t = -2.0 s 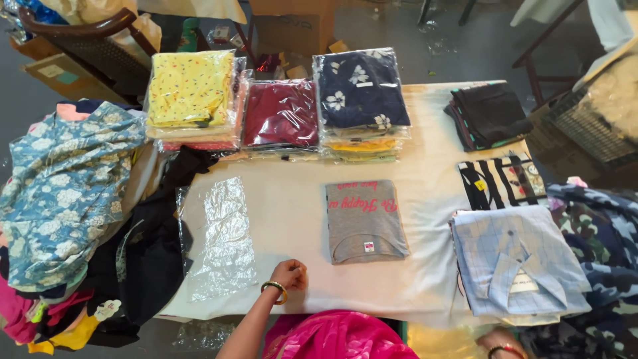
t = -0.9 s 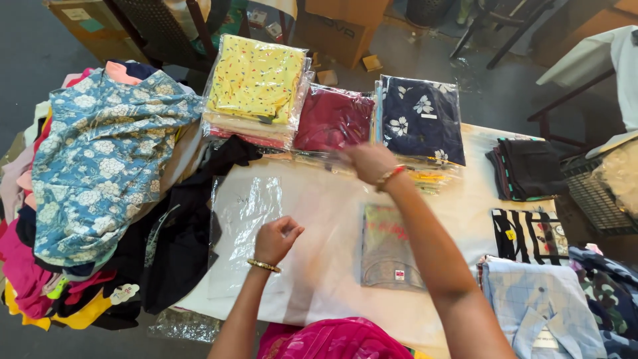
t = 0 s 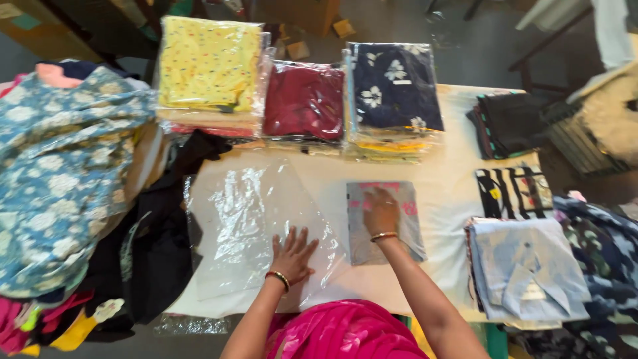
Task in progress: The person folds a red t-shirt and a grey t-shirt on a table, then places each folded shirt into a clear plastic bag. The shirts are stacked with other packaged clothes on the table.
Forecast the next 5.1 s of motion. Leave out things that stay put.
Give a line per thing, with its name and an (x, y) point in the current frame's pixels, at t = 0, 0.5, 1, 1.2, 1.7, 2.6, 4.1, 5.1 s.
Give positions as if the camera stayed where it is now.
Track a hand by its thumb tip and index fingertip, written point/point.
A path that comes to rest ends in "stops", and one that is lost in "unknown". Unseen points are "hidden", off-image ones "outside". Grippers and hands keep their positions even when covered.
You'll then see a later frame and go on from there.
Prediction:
grey t-shirt with pink lettering: (385, 222) (382, 223) (379, 222) (380, 208) (382, 216) (347, 267) (359, 260) (354, 253)
clear plastic bag: (294, 231) (319, 222) (319, 222) (319, 222) (322, 229) (323, 230) (354, 237) (362, 240)
left hand: (313, 270)/(316, 238) (349, 243)/(346, 225) (372, 246)/(359, 233) (387, 246)/(378, 225) (332, 269)/(330, 242) (322, 240)/(325, 234) (354, 260)/(366, 241) (358, 267)/(373, 248)
right hand: (364, 214)/(364, 196) (404, 229)/(414, 225) (399, 232)/(407, 224) (385, 228)/(399, 216) (398, 229)/(399, 211) (374, 281)/(368, 267) (357, 287)/(363, 250) (348, 259)/(342, 247)

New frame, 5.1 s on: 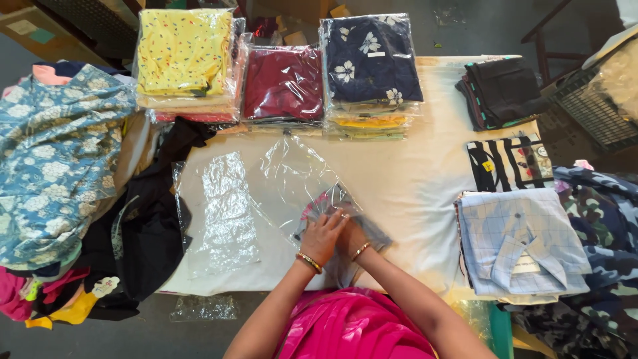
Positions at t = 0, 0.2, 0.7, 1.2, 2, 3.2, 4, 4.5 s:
grey t-shirt with pink lettering: (339, 227) (338, 224) (342, 219) (338, 222) (334, 224) (308, 201) (285, 176) (291, 183)
left hand: (332, 235)/(346, 215) (335, 235)/(348, 218) (342, 252)/(357, 233) (327, 261)/(340, 244) (329, 267)/(336, 262) (337, 233)/(343, 224) (332, 238)/(344, 216) (329, 242)/(343, 218)
right hand: (329, 232)/(324, 220) (324, 231)/(318, 216) (318, 242)/(304, 226) (336, 239)/(327, 224) (361, 255)/(365, 225) (341, 230)/(339, 220) (315, 207)/(311, 193) (315, 207)/(312, 185)

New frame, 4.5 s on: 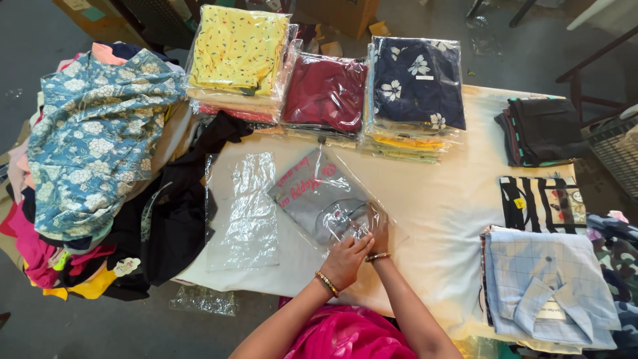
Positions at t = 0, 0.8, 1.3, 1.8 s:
left hand: (354, 263)/(371, 241) (340, 273)/(349, 249) (318, 258)/(315, 255) (311, 250)/(312, 251)
right hand: (342, 225)/(342, 202) (367, 239)/(369, 216) (391, 209)/(393, 202) (381, 198)/(381, 188)

